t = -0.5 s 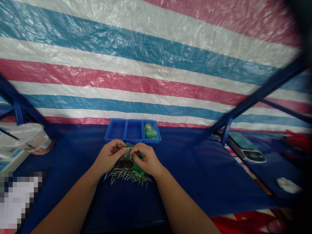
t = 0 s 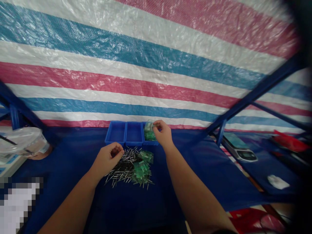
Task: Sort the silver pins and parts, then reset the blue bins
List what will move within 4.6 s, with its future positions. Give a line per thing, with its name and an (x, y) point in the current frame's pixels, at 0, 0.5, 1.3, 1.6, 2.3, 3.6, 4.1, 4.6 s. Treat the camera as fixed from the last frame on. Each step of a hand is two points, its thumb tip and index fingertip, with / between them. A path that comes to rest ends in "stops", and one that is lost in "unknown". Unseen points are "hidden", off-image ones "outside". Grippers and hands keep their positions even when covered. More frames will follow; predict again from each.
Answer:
small bag of green parts: (145, 155) (144, 155) (154, 137) (151, 129) (149, 131) hidden hidden hidden
small bag of green parts: hidden hidden (148, 157) (148, 157) (148, 157) (157, 123) (151, 131) (151, 131)
left hand: (124, 151)/(123, 152) (123, 154)/(123, 155) (124, 155)/(124, 156) (123, 154)/(124, 155) (123, 155)/(124, 155) (127, 159)/(128, 161) (128, 161)/(129, 162) (134, 173)/(136, 167)
right hand: (154, 128)/(153, 126) (148, 158)/(145, 151) (157, 139)/(160, 135) (155, 127)/(156, 126) (153, 137)/(150, 136) (160, 125)/(158, 124) (156, 142)/(154, 141) (144, 172)/(140, 158)

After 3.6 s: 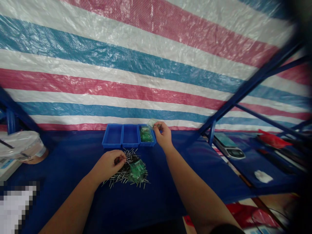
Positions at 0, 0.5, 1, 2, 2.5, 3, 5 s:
small bag of green parts: (153, 124) (146, 132) (146, 132) (146, 132) hidden hidden hidden
small bag of green parts: (137, 169) (137, 169) (137, 168) (154, 127) (147, 132) (147, 132) hidden
small bag of green parts: hidden hidden hidden (136, 174) (136, 174) (135, 172) (144, 136)
left hand: (124, 160)/(125, 162) (125, 162)/(126, 162) (131, 172)/(133, 167) (128, 165)/(129, 165) (126, 163)/(127, 164) (125, 161)/(126, 162) (124, 159)/(125, 160)
right hand: (155, 127)/(154, 125) (152, 142)/(150, 142) (141, 172)/(137, 159) (157, 129)/(155, 124) (153, 137)/(153, 138) (138, 173)/(137, 165) (140, 132)/(140, 133)

